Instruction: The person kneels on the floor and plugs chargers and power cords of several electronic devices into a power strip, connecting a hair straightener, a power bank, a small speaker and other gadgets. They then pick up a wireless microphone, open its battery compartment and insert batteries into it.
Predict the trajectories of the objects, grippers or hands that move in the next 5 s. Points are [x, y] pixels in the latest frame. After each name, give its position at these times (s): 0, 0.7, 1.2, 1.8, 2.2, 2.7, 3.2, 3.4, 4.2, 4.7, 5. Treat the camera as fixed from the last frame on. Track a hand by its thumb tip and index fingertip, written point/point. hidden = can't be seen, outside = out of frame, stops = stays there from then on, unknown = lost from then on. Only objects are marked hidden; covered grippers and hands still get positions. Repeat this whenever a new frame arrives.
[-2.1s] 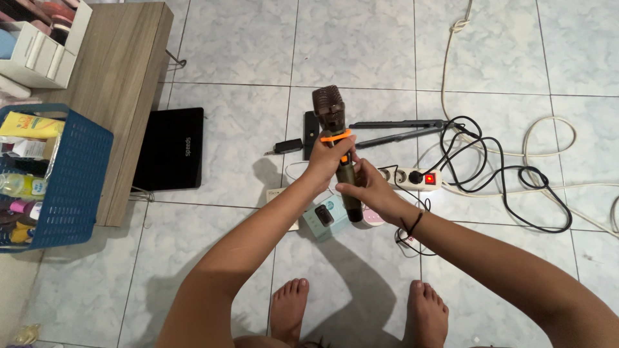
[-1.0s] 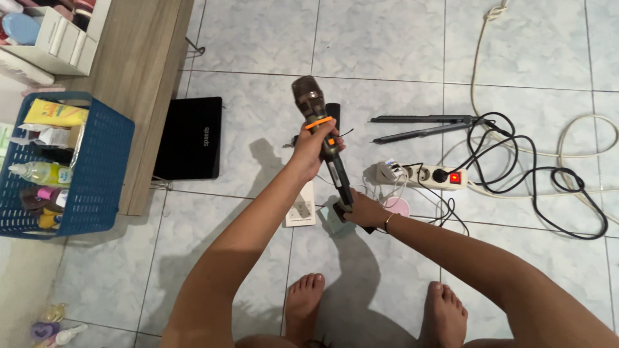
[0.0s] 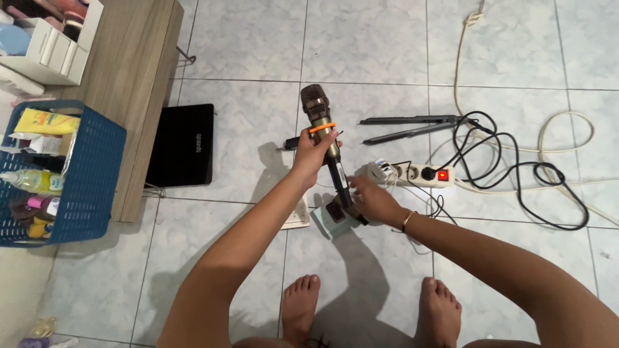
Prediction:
wireless microphone with orange ring: [329, 148] [366, 143] [358, 149] [359, 148] [352, 129] [354, 136] [360, 147] stops
left hand: [334, 132]/[325, 130] [350, 122]/[369, 124] [357, 128]/[365, 137] [359, 124]/[365, 135] [350, 104]/[359, 113] [356, 112]/[363, 121] [365, 124]/[369, 134] [359, 120]/[365, 130] [365, 122]/[367, 136] stops
right hand: [350, 198]/[348, 181] [375, 178]/[359, 176] [363, 195]/[374, 190] [361, 193]/[363, 170] [360, 176]/[355, 150] [362, 180]/[358, 159] [371, 161]/[373, 144] [362, 182]/[363, 153] [365, 191]/[365, 153] [363, 191]/[367, 160] [368, 179]/[369, 152]

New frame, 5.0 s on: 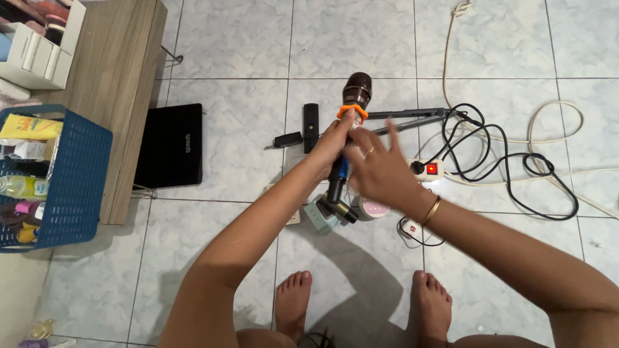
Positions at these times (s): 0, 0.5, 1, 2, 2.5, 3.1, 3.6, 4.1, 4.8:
wireless microphone with orange ring: [347, 138] [338, 124] [356, 148] [352, 166] [342, 170] [342, 174] [344, 149] [358, 145] [359, 130]
left hand: [351, 111]/[359, 126] [325, 104]/[345, 113] [354, 124]/[377, 151] [335, 105]/[360, 117] [328, 101]/[353, 117] [333, 104]/[354, 119] [308, 94]/[334, 105] [346, 116]/[369, 129] [349, 93]/[375, 113]
right hand: [354, 172]/[354, 145] [358, 166]/[360, 151] [363, 162]/[354, 134] [353, 149]/[359, 128] [343, 146]/[348, 125] [351, 142]/[354, 131] [342, 178]/[350, 149] [368, 159]/[351, 144] [363, 181]/[360, 132]

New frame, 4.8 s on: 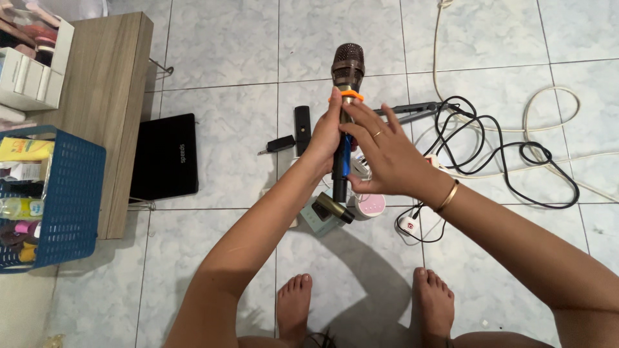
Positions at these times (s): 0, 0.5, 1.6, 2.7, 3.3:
wireless microphone with orange ring: [344, 126] [351, 132] [348, 127] [339, 109] [346, 156]
left hand: [332, 89]/[361, 107] [346, 94]/[366, 118] [329, 95]/[366, 109] [320, 66]/[357, 85] [334, 114]/[366, 121]
right hand: [351, 178]/[343, 128] [353, 181]/[330, 154] [343, 165]/[342, 158] [342, 172]/[327, 123] [346, 213]/[334, 166]

